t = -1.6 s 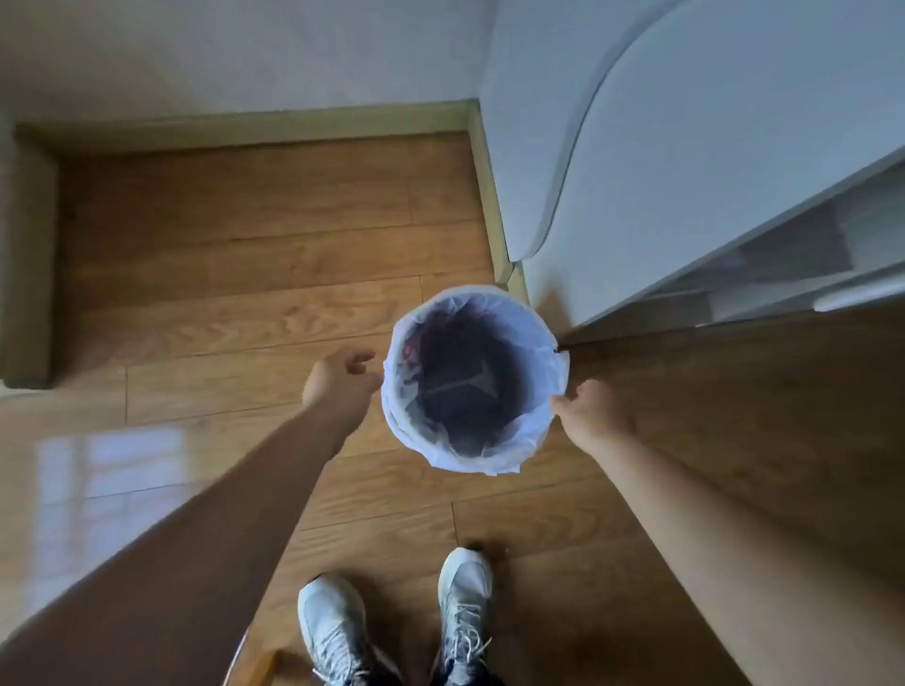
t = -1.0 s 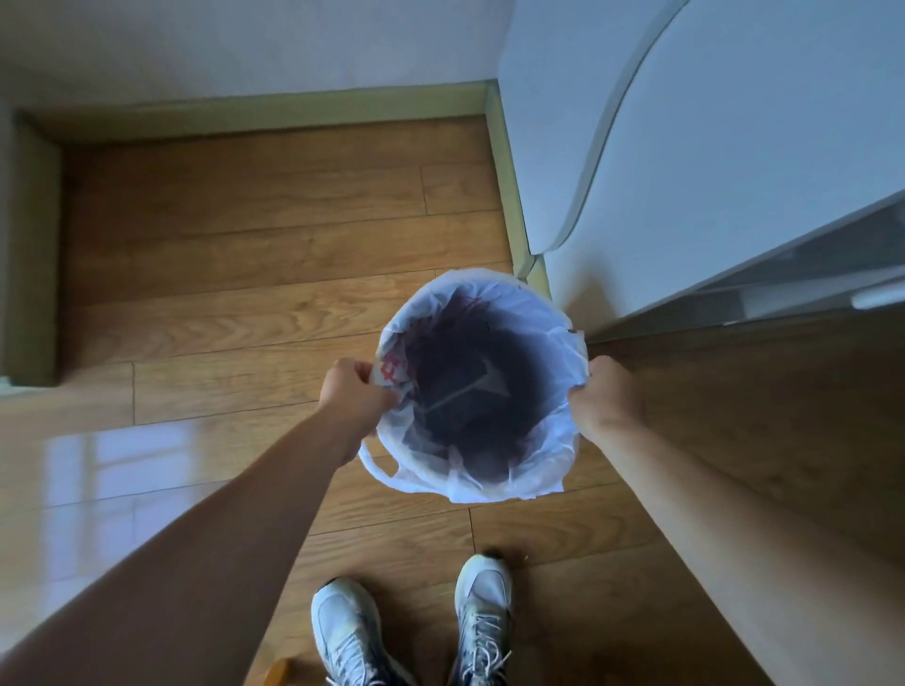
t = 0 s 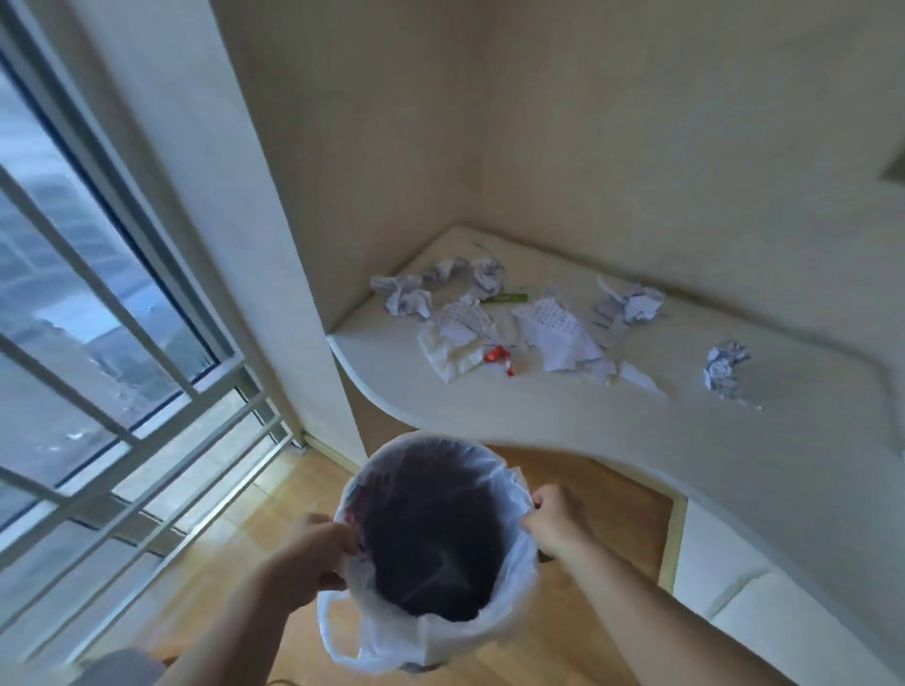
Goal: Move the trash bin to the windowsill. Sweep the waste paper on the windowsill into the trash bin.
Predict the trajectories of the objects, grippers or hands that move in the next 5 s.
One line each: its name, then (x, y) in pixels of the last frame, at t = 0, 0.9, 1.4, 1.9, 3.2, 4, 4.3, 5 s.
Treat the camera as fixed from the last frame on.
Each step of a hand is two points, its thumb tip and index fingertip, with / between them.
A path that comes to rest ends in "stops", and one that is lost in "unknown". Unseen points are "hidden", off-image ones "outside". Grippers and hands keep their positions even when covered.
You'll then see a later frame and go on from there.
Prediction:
trash bin with white liner: (436, 549) (310, 469) (309, 440) (324, 442) (369, 436) (375, 436) (369, 435) (380, 442)
crumpled paper wad: (406, 294) (406, 294) (406, 294) (361, 341) hidden hidden hidden hidden
white crumpled tissue: (450, 351) (450, 351) (450, 351) (450, 373) hidden hidden hidden hidden
red wrapper: (498, 356) (498, 356) (498, 356) hidden (400, 374) (370, 435) hidden hidden
green wrapper with paper scraps: (505, 298) (505, 298) (505, 298) (505, 298) (505, 298) (407, 357) hidden hidden
left hand: (352, 560)/(348, 551) (236, 506)/(229, 508) (256, 479)/(247, 482) (280, 473)/(272, 480) (328, 458)/(322, 458) (332, 455)/(326, 454) (328, 454)/(322, 454) (341, 459)/(338, 458)
right hand: (533, 520)/(530, 518) (386, 392)/(394, 389) (396, 265)/(420, 254) (365, 355)/(365, 335) (379, 376)/(364, 359) (380, 413)/(367, 385) (378, 402)/(357, 381) (426, 405)/(421, 375)

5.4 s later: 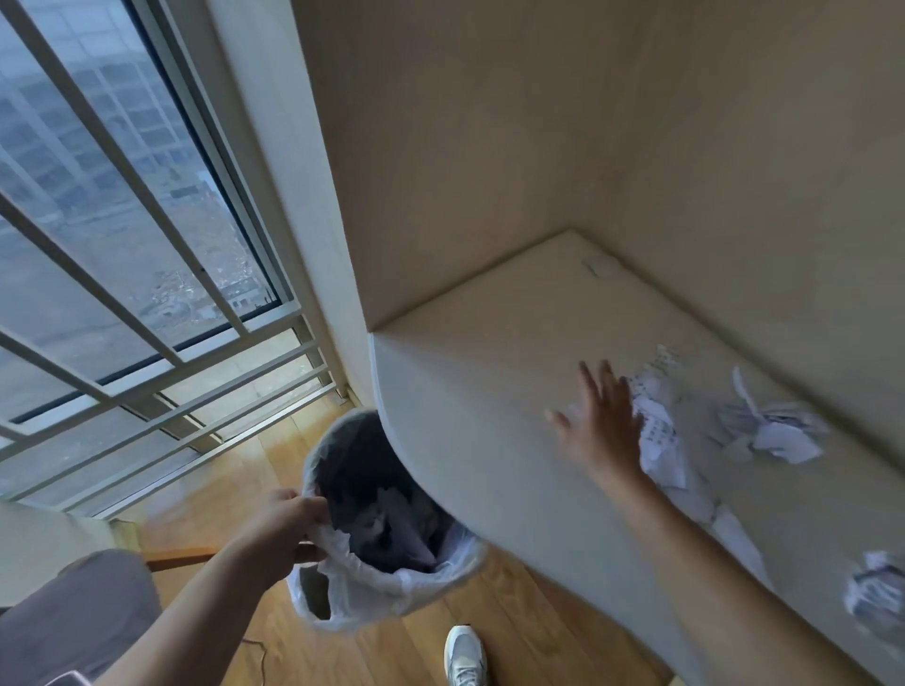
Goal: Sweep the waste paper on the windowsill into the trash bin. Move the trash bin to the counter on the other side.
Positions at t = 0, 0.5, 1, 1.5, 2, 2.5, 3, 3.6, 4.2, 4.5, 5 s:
trash bin with white liner: (389, 518) (386, 520) (373, 522) (377, 518) (336, 522) (244, 454) (420, 323) (460, 308) (454, 288) stops
torn paper with handwriting: (659, 436) (515, 423) (393, 489) (372, 536) (315, 558) (138, 538) (390, 341) (531, 287) stops
small white paper strip: (738, 545) (614, 414) (538, 473) (501, 458) (390, 530) (303, 585) stops
left hand: (327, 525)/(326, 521) (324, 526)/(321, 521) (309, 530)/(308, 519) (311, 532)/(311, 521) (230, 553)/(229, 544) outside/(3, 540) (258, 328)/(257, 322) (405, 275)/(394, 275) (637, 166)/(642, 160) (772, 423)/(761, 383) (788, 483)/(782, 443)
right hand: (552, 411)/(584, 365) (494, 443)/(506, 403) (360, 536)/(342, 498) (411, 497)/(439, 446) (383, 502)/(385, 468) (278, 404)/(283, 408) (511, 255)/(513, 254) (597, 230)/(601, 233) (692, 360)/(710, 363) (814, 511)/(807, 501) (872, 605)/outside

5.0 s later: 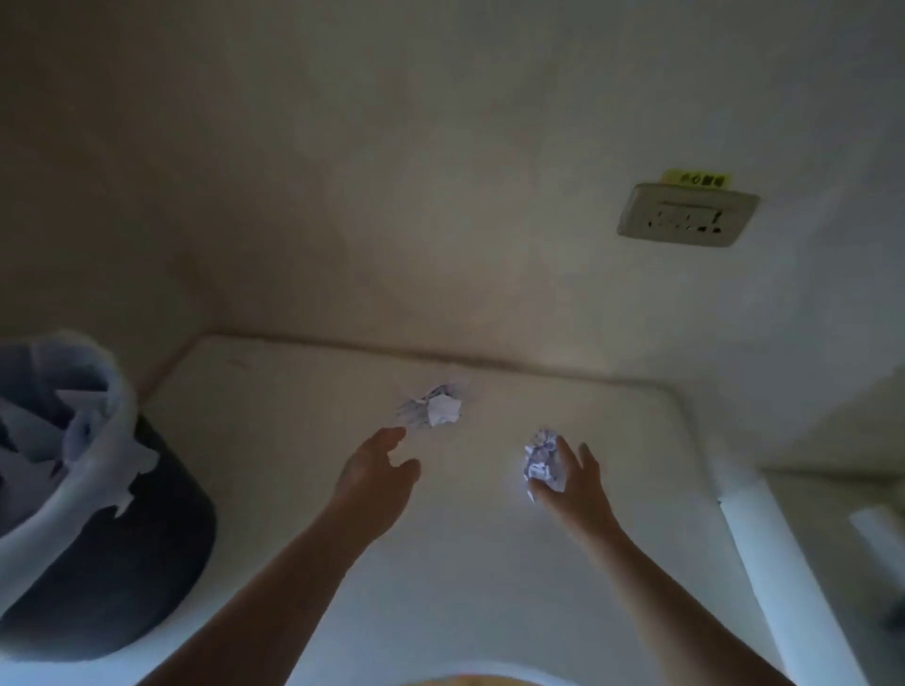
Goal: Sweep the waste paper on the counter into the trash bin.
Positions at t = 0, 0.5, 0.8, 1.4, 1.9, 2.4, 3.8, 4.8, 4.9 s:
trash bin with white liner: (82, 502) (82, 502) (82, 502) (82, 502) (82, 502) (82, 502) outside outside outside
torn paper with handwriting: (15, 488) (15, 488) (15, 488) (15, 488) (15, 488) (15, 488) outside outside outside
crumpled printed paper: (433, 407) (433, 407) (403, 415) (336, 434) (302, 548) (257, 590) (205, 634) (241, 597) (249, 598)
crumpled paper ball: (543, 460) (496, 384) (439, 378) (351, 391) (306, 489) (268, 501) (199, 573) (247, 525) (252, 526)
left hand: (414, 463)/(404, 431) (321, 357)/(303, 340) (283, 364)/(264, 347) (315, 410)/(319, 407) (310, 582)/(284, 527) (248, 517)/(242, 463) unknown
right hand: (528, 487)/(555, 442) (468, 377)/(495, 396) (405, 404)/(426, 374) (334, 423)/(337, 399) (303, 526)/(297, 487) (288, 511)/(306, 450) outside (279, 592)/(272, 506) (278, 587)/(278, 515)

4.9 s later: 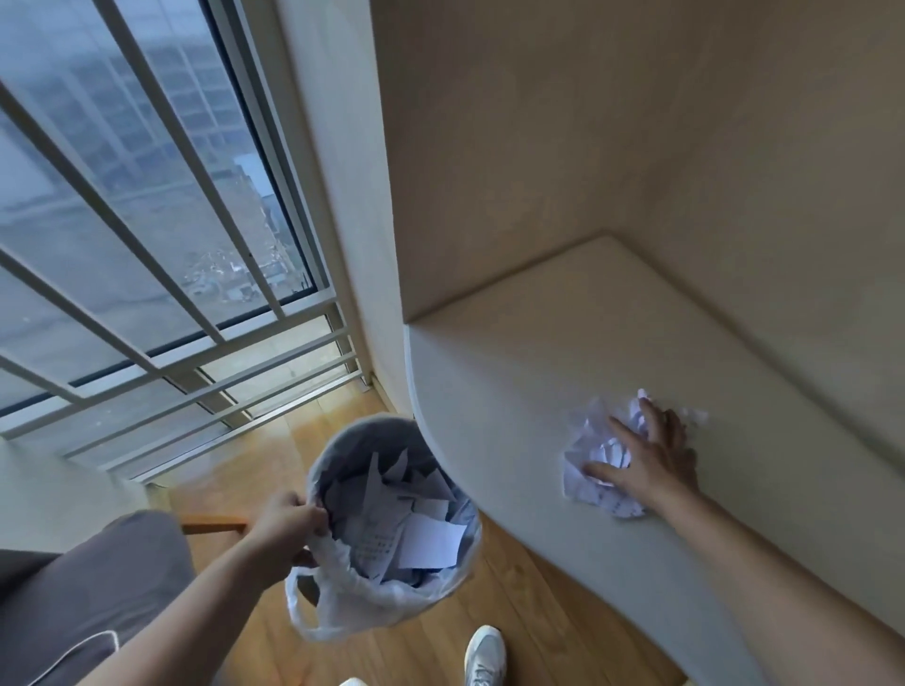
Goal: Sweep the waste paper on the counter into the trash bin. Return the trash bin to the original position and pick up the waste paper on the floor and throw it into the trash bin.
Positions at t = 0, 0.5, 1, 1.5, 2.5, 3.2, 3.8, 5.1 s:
trash bin with white liner: (392, 521) (401, 519) (383, 529) (364, 595) outside stops
crumpled printed paper: (604, 467) (467, 455) (362, 523) (348, 595) outside outside stops
crumpled paper ball: (641, 423) (498, 429) (352, 476) (326, 545) outside outside stops
small white paper strip: (348, 541) (348, 541) (348, 541) (348, 541) (348, 541) (348, 541) (348, 541) outside
left hand: (321, 534)/(320, 523) (337, 538)/(334, 527) (310, 557)/(313, 545) (279, 610)/(287, 597) outside (492, 668)/(490, 650) (339, 578)/(340, 568) outside/(508, 677)
right hand: (584, 468)/(605, 418) (464, 462)/(468, 449) (380, 521)/(377, 494) (460, 583)/(472, 569) outside outside (372, 561)/(374, 546) outside

